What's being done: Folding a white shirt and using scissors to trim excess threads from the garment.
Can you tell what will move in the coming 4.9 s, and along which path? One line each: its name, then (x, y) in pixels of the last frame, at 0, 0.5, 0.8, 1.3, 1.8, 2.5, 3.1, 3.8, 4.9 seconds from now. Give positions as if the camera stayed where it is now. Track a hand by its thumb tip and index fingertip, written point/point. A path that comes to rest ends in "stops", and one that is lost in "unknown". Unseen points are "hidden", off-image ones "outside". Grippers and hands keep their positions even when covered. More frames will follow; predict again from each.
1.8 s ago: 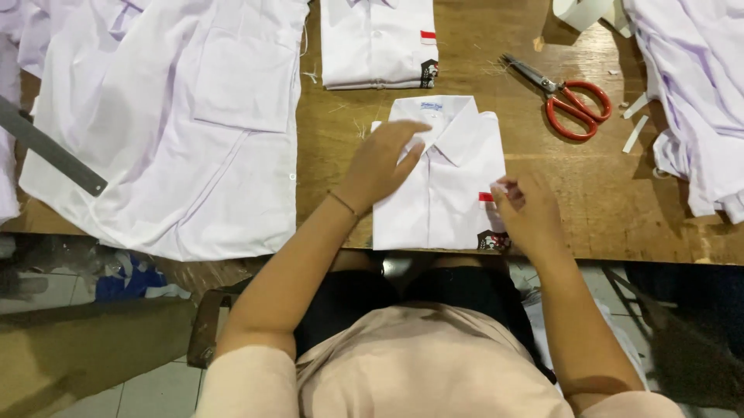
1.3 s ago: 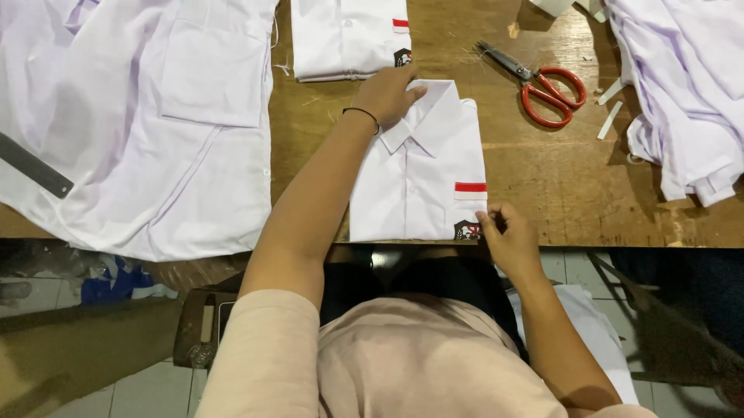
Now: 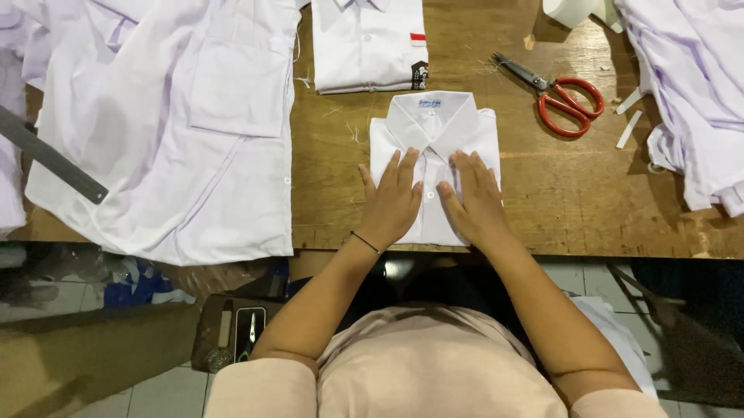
folded white shirt with red stripe and crest: (434, 171) (434, 171) (434, 171) (436, 177) (410, 120) (362, 6) outside outside (331, 2)
left hand: (421, 184)/(419, 155) (428, 153)/(422, 123) (415, 156)/(411, 130) (377, 163)/(364, 152) (347, 110)/(351, 104) (310, 6)/(314, 11) (309, 9)/(314, 17) (311, 9)/(315, 8) (327, 66)/(329, 46)
right hand: (440, 185)/(451, 159) (434, 154)/(450, 125) (458, 159)/(469, 131) (504, 160)/(496, 156) (481, 99)/(477, 92) (418, 1)/outside outside outside (367, 86)/(365, 84)

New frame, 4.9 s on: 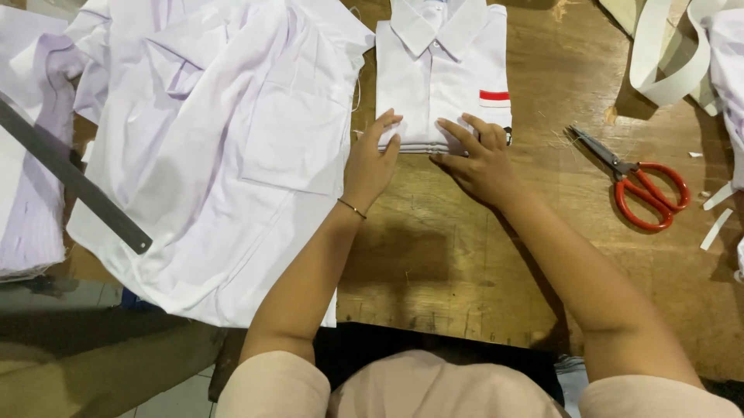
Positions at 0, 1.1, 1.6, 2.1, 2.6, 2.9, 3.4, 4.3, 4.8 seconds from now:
unbuttoned white collared shirt: (221, 157) (221, 157) (221, 157) (235, 150) (278, 172) (472, 206) (634, 335) outside (726, 376)
left hand: (398, 139)/(403, 118) (453, 231)/(459, 220) (237, 123)/(229, 94) (246, 132)/(251, 124) (333, 286)/(335, 266) (220, 269)/(253, 239) (640, 319)/(625, 282) outside outside
right hand: (437, 162)/(436, 159) (460, 233)/(460, 231) (302, 136)/(308, 139) (240, 46)/(262, 74) (323, 87)/(331, 50) (518, 144)/(510, 117) (693, 193)/(690, 196) (682, 380)/outside outside

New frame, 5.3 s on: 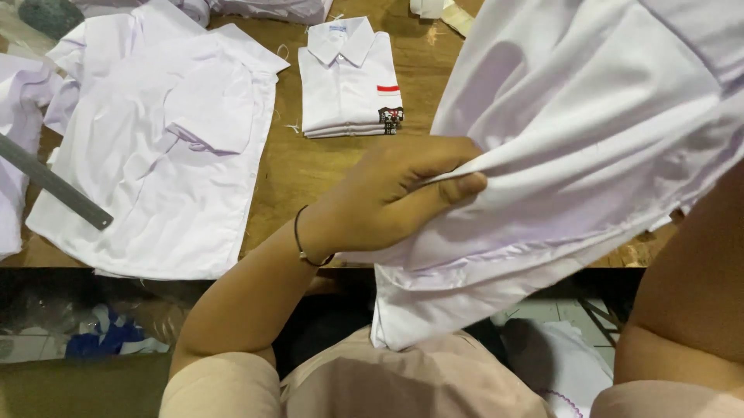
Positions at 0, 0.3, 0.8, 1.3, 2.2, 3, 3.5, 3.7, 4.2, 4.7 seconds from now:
unbuttoned white collared shirt: (570, 157) (421, 175) (389, 209) (397, 209) (469, 192) (399, 244) (396, 242) (400, 237) (411, 218) (402, 214)
left hand: (478, 181)/(472, 197) (353, 143)/(362, 137) (307, 173)/(302, 169) (383, 203)/(357, 138) unknown
right hand: (604, 25)/(619, 34) (472, 92)/(493, 74) (457, 141)/(462, 137) (485, 149)/(492, 146) (630, 64)/(631, 69) (476, 167)/(481, 165) (432, 183)/(432, 173) (434, 183)/(434, 173) (486, 171)/(488, 159) (481, 172)/(485, 169)

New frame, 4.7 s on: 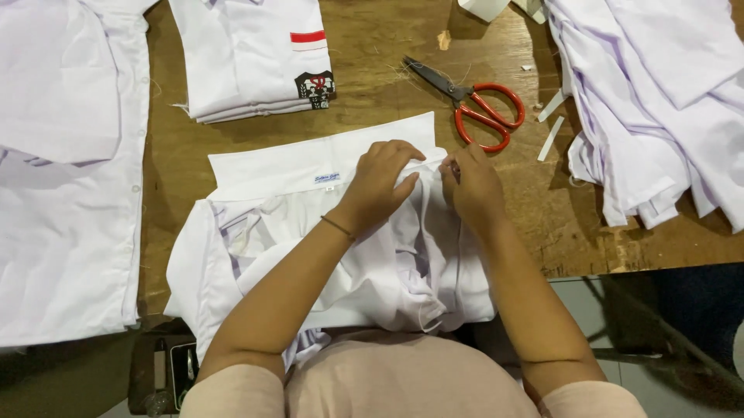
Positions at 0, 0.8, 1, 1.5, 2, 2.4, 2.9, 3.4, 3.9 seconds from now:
red-handled scissors: (464, 98) (462, 98) (464, 100) (475, 120) (490, 210) (492, 207) (486, 201) (489, 203) (504, 196)
left hand: (413, 176)/(421, 160) (426, 150)/(427, 151) (424, 151)/(425, 152) (419, 149)/(422, 153) (420, 146)/(416, 156) (420, 148)/(416, 156) (424, 150)/(418, 161) (420, 146)/(415, 156) (440, 137)/(443, 139)
right hand: (441, 170)/(446, 164) (476, 132)/(481, 116) (478, 126)/(487, 108) (473, 157)/(490, 142) (485, 243)/(512, 214) (483, 234)/(510, 208) (483, 227)/(506, 203) (486, 230)/(507, 211) (486, 222)/(507, 207)

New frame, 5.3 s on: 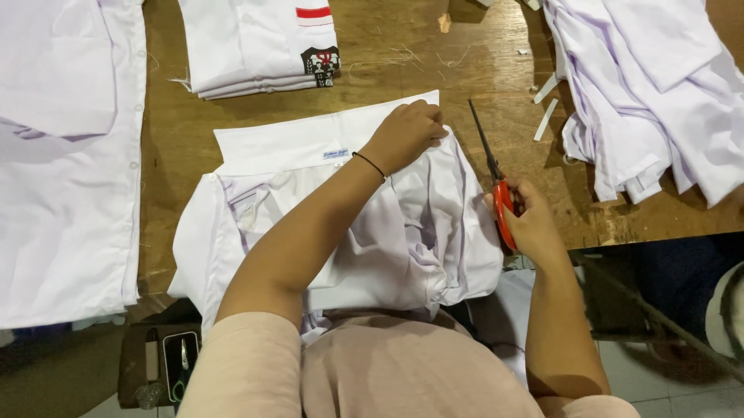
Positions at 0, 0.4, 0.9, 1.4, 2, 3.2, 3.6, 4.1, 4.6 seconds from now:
red-handled scissors: (496, 178) (497, 180) (514, 186) (483, 163) (501, 158) (525, 161) (505, 251) (496, 248) (494, 242)
left hand: (435, 142)/(440, 140) (442, 132)/(434, 130) (441, 148)/(434, 155) (433, 173)/(429, 182) (441, 186)/(439, 192) (460, 178)/(458, 174) (461, 176)/(458, 173) (458, 171)/(455, 174) (458, 174)/(454, 178)
right hand: (488, 196)/(497, 184) (488, 202)/(498, 190) (488, 210)/(508, 204) (478, 190)/(496, 179) (476, 177)/(496, 177) (495, 180)/(517, 179) (511, 247)/(484, 277) (507, 245)/(483, 281) (502, 238)/(483, 272)

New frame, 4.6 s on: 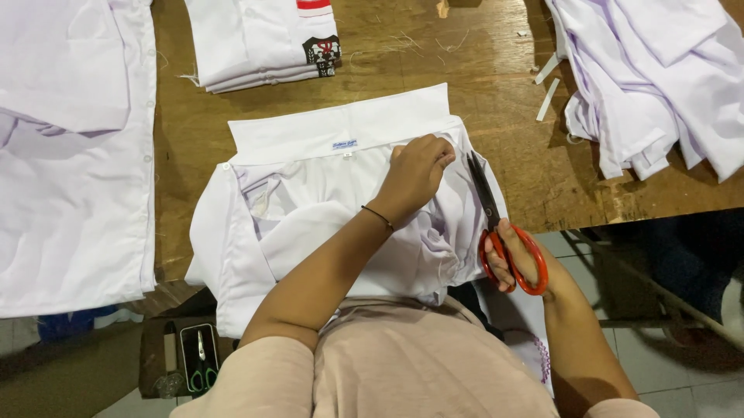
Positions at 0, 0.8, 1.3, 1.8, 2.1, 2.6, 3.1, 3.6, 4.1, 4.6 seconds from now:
red-handled scissors: (494, 223) (499, 220) (502, 218) (513, 217) (511, 219) (545, 204) (533, 191) (527, 193) (520, 197) (516, 200)
left hand: (454, 156)/(451, 160) (449, 166)/(448, 169) (446, 165)/(445, 170) (409, 69)/(400, 88) (381, 59)/(384, 53) (442, 128)/(454, 108) (463, 128)/(458, 123) (440, 88)/(433, 100) (443, 109)/(453, 101) (442, 107)/(439, 112)
right hand: (502, 218)/(485, 253) (507, 213)/(492, 253) (513, 209)/(495, 249) (542, 222)/(503, 263) (537, 225)/(503, 265) (539, 207)/(513, 248) (516, 198)/(510, 204) (510, 206)/(528, 214) (531, 204)/(517, 210) (511, 203)/(522, 217)

